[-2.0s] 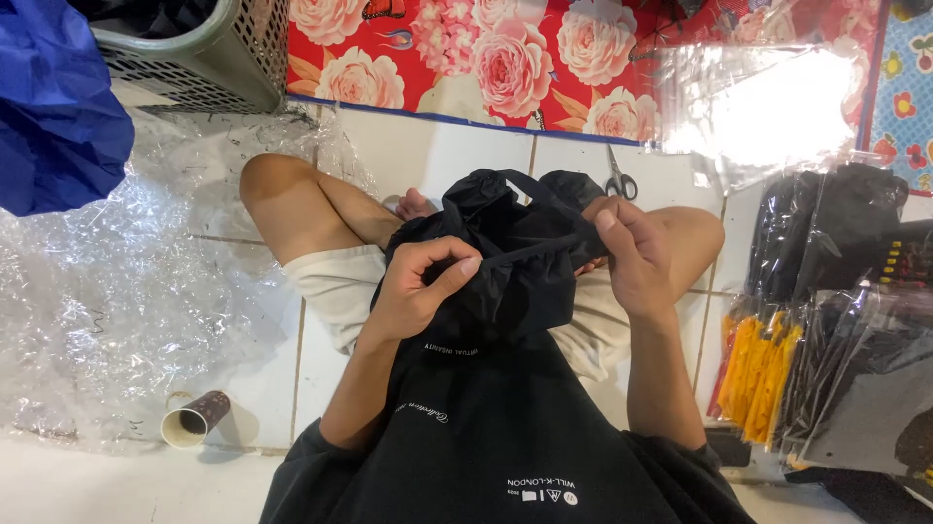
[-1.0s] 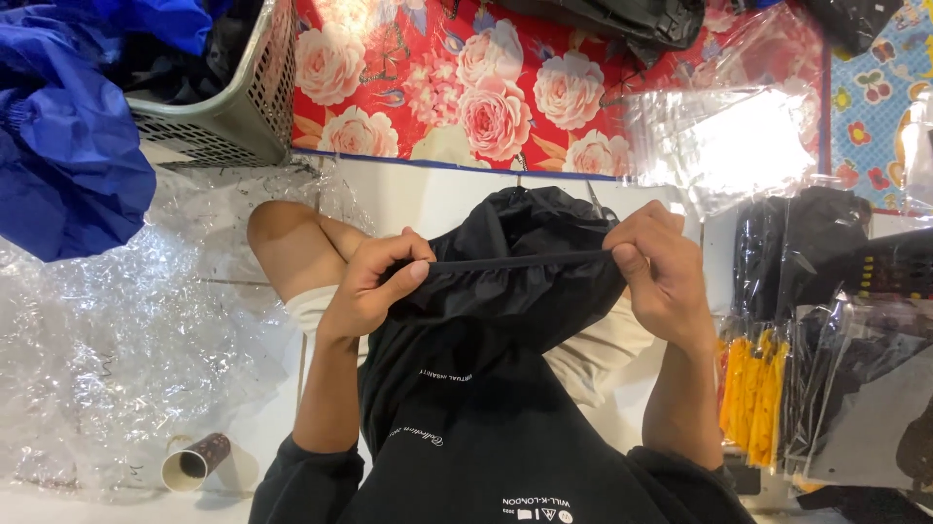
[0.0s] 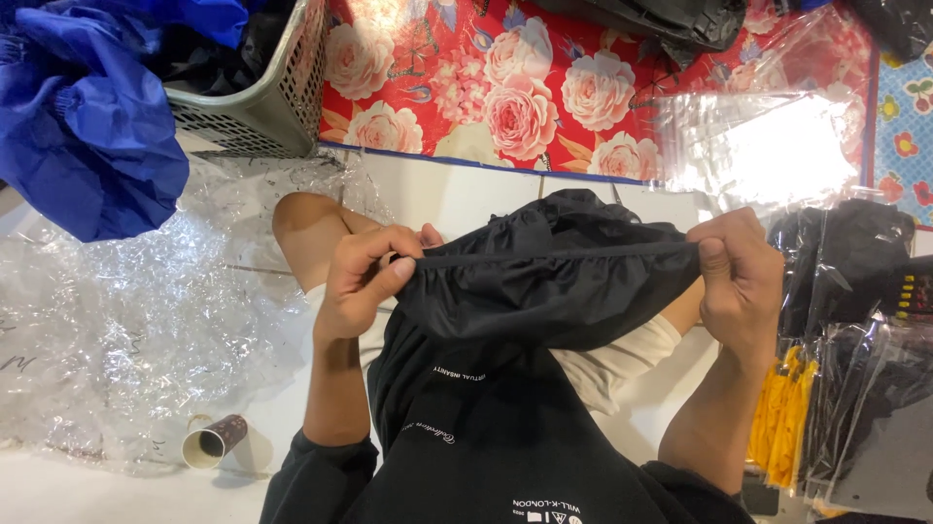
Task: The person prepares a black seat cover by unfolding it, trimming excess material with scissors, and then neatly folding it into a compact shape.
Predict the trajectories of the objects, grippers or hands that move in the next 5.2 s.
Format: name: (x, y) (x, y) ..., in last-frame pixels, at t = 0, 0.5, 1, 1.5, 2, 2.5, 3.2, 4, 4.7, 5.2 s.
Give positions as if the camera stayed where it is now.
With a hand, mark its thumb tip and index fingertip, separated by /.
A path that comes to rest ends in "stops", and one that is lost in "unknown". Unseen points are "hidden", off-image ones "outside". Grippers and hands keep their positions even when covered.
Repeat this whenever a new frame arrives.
black seat cover: (547, 272) (541, 271) (544, 288) (547, 289) (549, 288) (544, 283) (547, 288) (543, 273) (537, 267) (525, 264)
left hand: (412, 266)/(412, 275) (444, 276)/(449, 272) (507, 279)/(499, 275) (442, 251)/(454, 271) (488, 299)/(488, 276) (475, 277)/(480, 272) (482, 273)/(484, 276) (490, 223)/(489, 244) (509, 297)/(508, 243) (548, 296)/(556, 251)
right hand: (698, 239)/(687, 251) (673, 262)/(654, 265) (589, 290)/(575, 289) (654, 280)/(630, 294) (658, 264)/(635, 270) (672, 262)/(639, 269) (754, 273)/(648, 253) (615, 245)/(613, 245) (638, 222)/(621, 231) (567, 274)/(560, 249)

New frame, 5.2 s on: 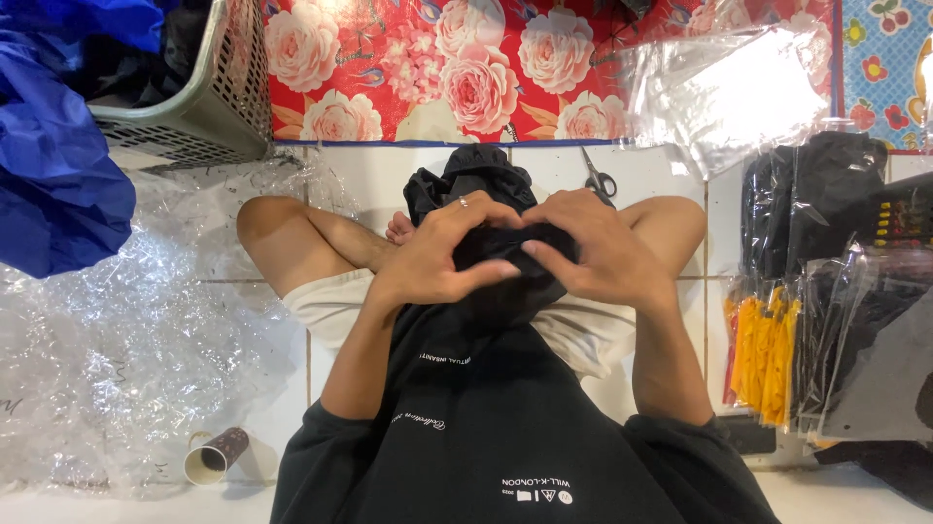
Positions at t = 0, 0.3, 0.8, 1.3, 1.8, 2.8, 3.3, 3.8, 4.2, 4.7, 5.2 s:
black seat cover: (496, 240) (503, 250) (512, 276) (513, 276) (562, 219) (546, 229) (490, 154) (428, 171) (429, 180) (453, 184) (455, 199)
left hand: (516, 272)/(521, 224) (465, 235)/(456, 246) (489, 260)/(447, 260) (488, 259)/(448, 261) (468, 227)/(482, 193) (485, 240)/(473, 192) (432, 99)/(456, 103) (456, 272)/(458, 254) (493, 198)/(480, 169) (478, 194)/(470, 188) (496, 252)/(502, 218)
right hand: (535, 246)/(525, 221) (567, 229)/(557, 231) (594, 216)/(585, 224) (596, 225)/(585, 228) (679, 152)/(660, 142) (662, 156)/(650, 147) (638, 132)/(647, 118) (558, 251)/(552, 237) (558, 244)/(565, 238) (563, 238)/(576, 228) (548, 234)/(575, 203)

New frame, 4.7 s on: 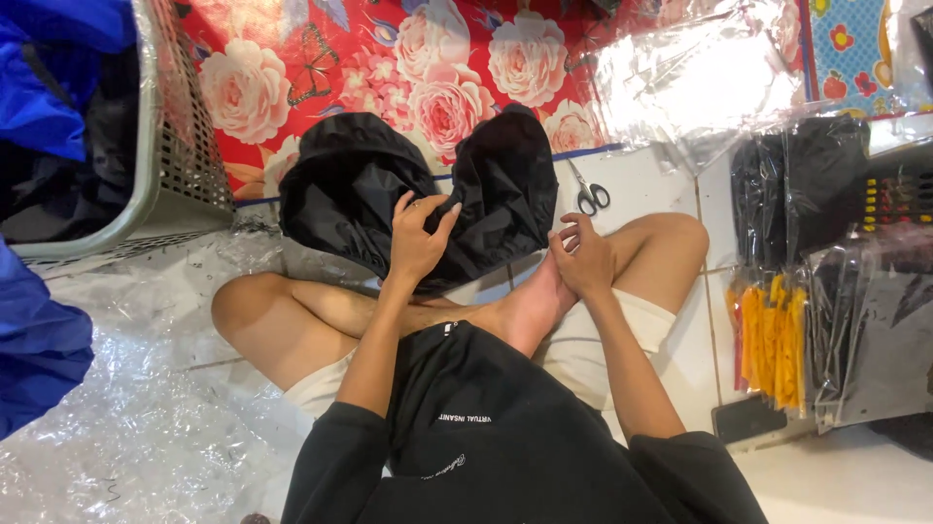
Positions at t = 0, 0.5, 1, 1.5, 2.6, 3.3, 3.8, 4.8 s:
black seat cover: (430, 196) (436, 229) (508, 259) (515, 278) (490, 272) (534, 318) (489, 307) (455, 271)
left hand: (459, 207)/(449, 200) (488, 283)/(489, 246) (422, 248)/(437, 247) (464, 255)/(444, 245) (406, 239)/(393, 253) (385, 349)/(352, 364) (548, 240)/(533, 201) (379, 158)/(370, 186)
right hand: (553, 236)/(564, 222) (537, 238)/(561, 200) (623, 225)/(615, 239) (654, 221)/(630, 221) (616, 238)/(616, 226) (697, 224)/(682, 231) (558, 216)/(534, 192) (562, 154)/(541, 156)

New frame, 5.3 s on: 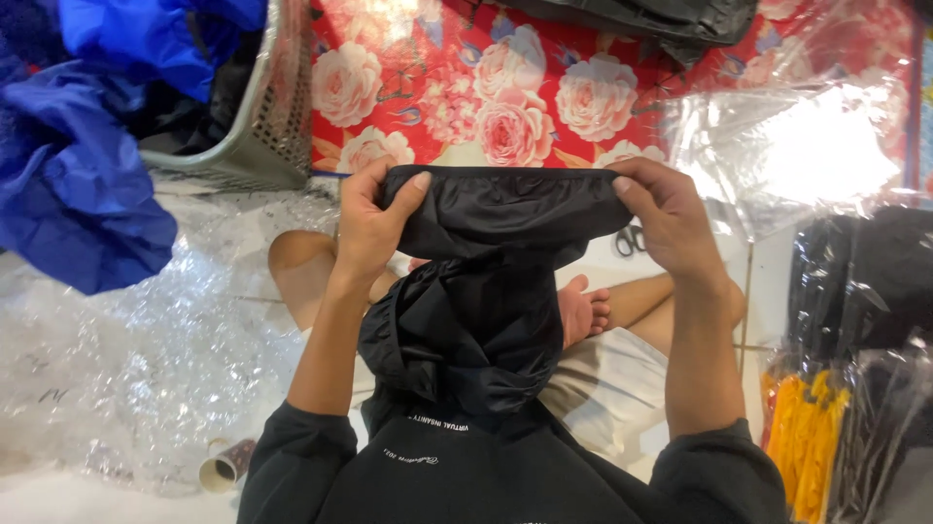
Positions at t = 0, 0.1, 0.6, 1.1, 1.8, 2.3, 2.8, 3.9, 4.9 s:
black seat cover: (481, 277) (476, 278) (465, 284) (457, 297) (469, 278) (470, 284) (473, 286) (497, 309) (496, 298)
left hand: (427, 172)/(407, 195) (445, 196)/(416, 194) (457, 239)/(431, 218) (517, 248)/(529, 206) (575, 291)/(569, 215) (572, 292)/(569, 217) (575, 289)/(579, 220) (587, 245)/(593, 219) (541, 197)/(543, 200)
right hand: (620, 182)/(600, 176) (626, 176)/(605, 164) (615, 179)/(617, 149) (536, 223)/(542, 208) (582, 217)/(585, 216) (601, 199)/(594, 214) (622, 194)/(610, 207) (632, 201)/(620, 212) (630, 247)/(648, 237)

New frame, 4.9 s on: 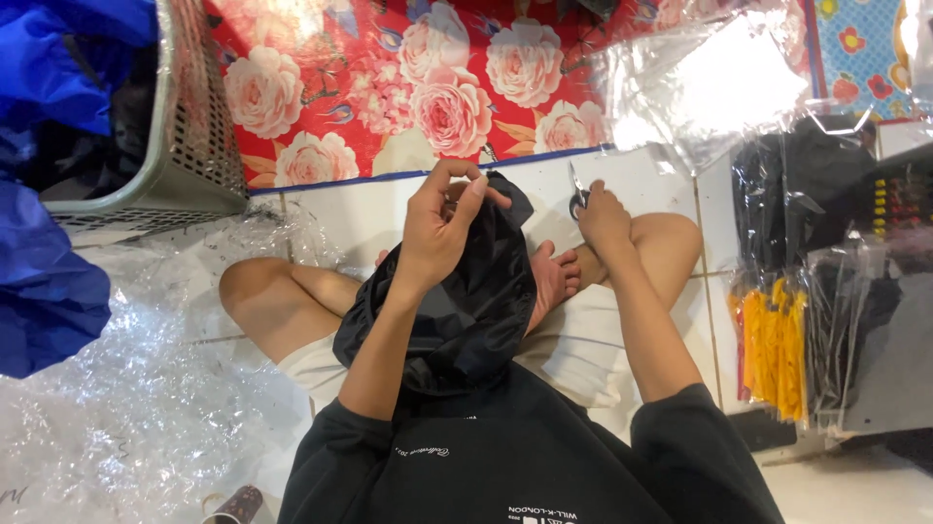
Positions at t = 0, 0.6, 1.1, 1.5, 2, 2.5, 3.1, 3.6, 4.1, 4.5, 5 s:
black seat cover: (455, 298) (441, 312) (440, 319) (434, 320) (441, 271) (441, 271) (441, 271) (486, 232) (506, 217) (558, 202) (578, 236)
black-handled scissors: (579, 194) (565, 218) (541, 233) (538, 232) (591, 196) (590, 193) (582, 191) (582, 190) (587, 198) hidden hidden
left hand: (481, 182)/(484, 184) (487, 190)/(488, 183) (487, 193)/(490, 184) (483, 188)/(486, 182) (356, 197)/(367, 195) (162, 263)/(173, 259) (357, 192)/(355, 169) (454, 148)/(421, 134) (458, 174)/(464, 153) (395, 173)/(381, 156) (482, 306)/(494, 288)
right hand: (580, 209)/(595, 195) (573, 246)/(565, 192) (560, 255)/(542, 212) (559, 245)/(540, 213) (594, 206)/(594, 204) (597, 208)/(596, 204) (592, 197)/(591, 191) (561, 199)/(566, 196) (545, 177)/(539, 178) (603, 188)/(615, 176) (660, 205)/(658, 187)

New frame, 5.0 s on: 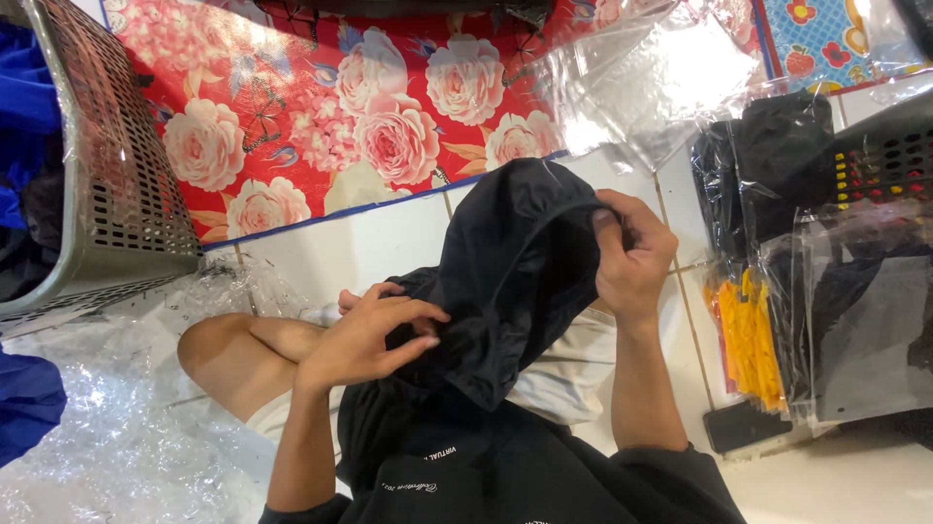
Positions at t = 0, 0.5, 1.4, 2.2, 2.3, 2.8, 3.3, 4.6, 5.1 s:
black seat cover: (496, 277) (489, 275) (469, 266) (437, 260) (421, 255) (383, 230) (386, 234) (536, 178) (527, 172)
left hand: (431, 342)/(441, 322) (479, 287)/(470, 284) (363, 296)/(393, 301) (276, 278)/(293, 290) (228, 285)/(247, 300) (204, 271)/(201, 285) (203, 276)/(198, 286) (571, 270)/(547, 227) (569, 258)/(558, 224)
right hand: (601, 215)/(595, 199) (580, 234)/(573, 218) (606, 218)/(604, 202) (579, 219)/(591, 203) (577, 223)/(592, 204) (575, 252)/(578, 237) (567, 253)/(571, 235) (580, 270)/(581, 249) (574, 247)/(578, 246)

